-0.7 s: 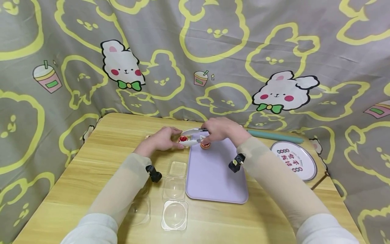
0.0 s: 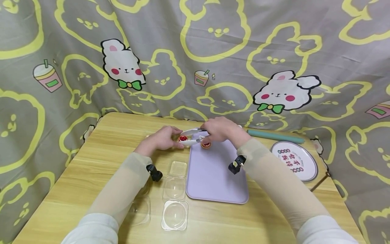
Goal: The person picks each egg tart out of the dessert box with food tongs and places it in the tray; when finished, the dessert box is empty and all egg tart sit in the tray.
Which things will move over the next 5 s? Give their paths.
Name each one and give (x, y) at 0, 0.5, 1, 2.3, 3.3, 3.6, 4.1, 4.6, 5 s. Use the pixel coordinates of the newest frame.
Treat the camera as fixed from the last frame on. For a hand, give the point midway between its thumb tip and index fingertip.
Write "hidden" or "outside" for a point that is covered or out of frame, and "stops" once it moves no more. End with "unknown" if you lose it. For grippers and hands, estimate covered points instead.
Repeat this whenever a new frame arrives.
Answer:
white-tipped metal food tongs: (200, 136) (203, 134) (220, 132) (244, 145) (241, 142) (235, 142) (222, 141) (209, 142) (196, 144)
egg tart with red topping: (183, 139) (185, 136) (202, 134) (225, 145) stops
left hand: (183, 139) (183, 139) (183, 139) (183, 138) (177, 137) (168, 139) (149, 149) (138, 158) (138, 159)
right hand: (203, 138) (206, 135) (223, 133) (248, 148) (244, 144) (239, 143) (225, 142) (212, 144) (200, 145)

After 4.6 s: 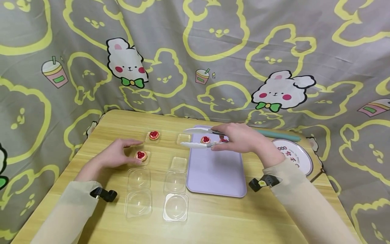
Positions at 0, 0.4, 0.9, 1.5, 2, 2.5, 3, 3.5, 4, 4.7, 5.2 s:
white-tipped metal food tongs: (209, 138) (197, 139) (182, 142) (169, 147) (160, 148) (157, 147) (156, 147) (158, 145) (175, 140) (217, 141) (227, 151)
egg tart with red topping: (141, 156) (141, 156) (141, 156) (141, 156) (141, 156) (141, 156) (140, 155) (141, 152) (155, 143) (197, 141) (207, 150)
right hand: (212, 139) (201, 141) (184, 145) (171, 149) (163, 151) (162, 152) (161, 152) (163, 151) (178, 143) (221, 145) (229, 155)

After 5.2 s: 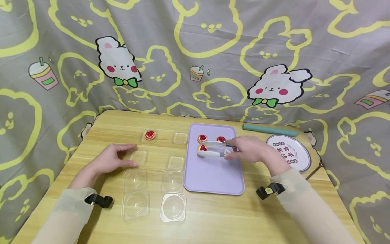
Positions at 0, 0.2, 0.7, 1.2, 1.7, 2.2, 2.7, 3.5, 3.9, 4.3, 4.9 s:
white-tipped metal food tongs: (223, 149) (224, 150) (226, 151) (229, 147) (227, 145) (219, 137) (203, 131) (174, 128) (166, 128) (164, 129) (162, 130)
left hand: (136, 156) (136, 156) (136, 152) (141, 136) (147, 133) stops
right hand: (226, 153) (226, 153) (228, 154) (232, 150) (231, 146) (221, 138) (205, 133) (174, 128) (167, 129) (167, 132) (164, 134)

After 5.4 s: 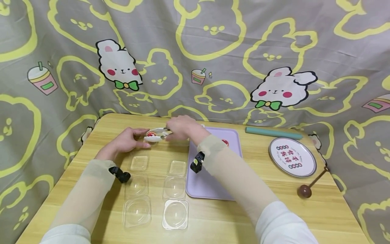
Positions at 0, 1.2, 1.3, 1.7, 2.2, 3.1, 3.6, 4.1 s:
white-tipped metal food tongs: (165, 133) (214, 140) (221, 143) (240, 157) (245, 162) (249, 162) (257, 163) (266, 162)
egg tart with red topping: (151, 135) (194, 137) (202, 140) (220, 151) (226, 157) stops
right hand: (168, 138) (217, 144) (223, 145) (243, 159) (247, 164) (251, 165) (257, 166) (266, 165)

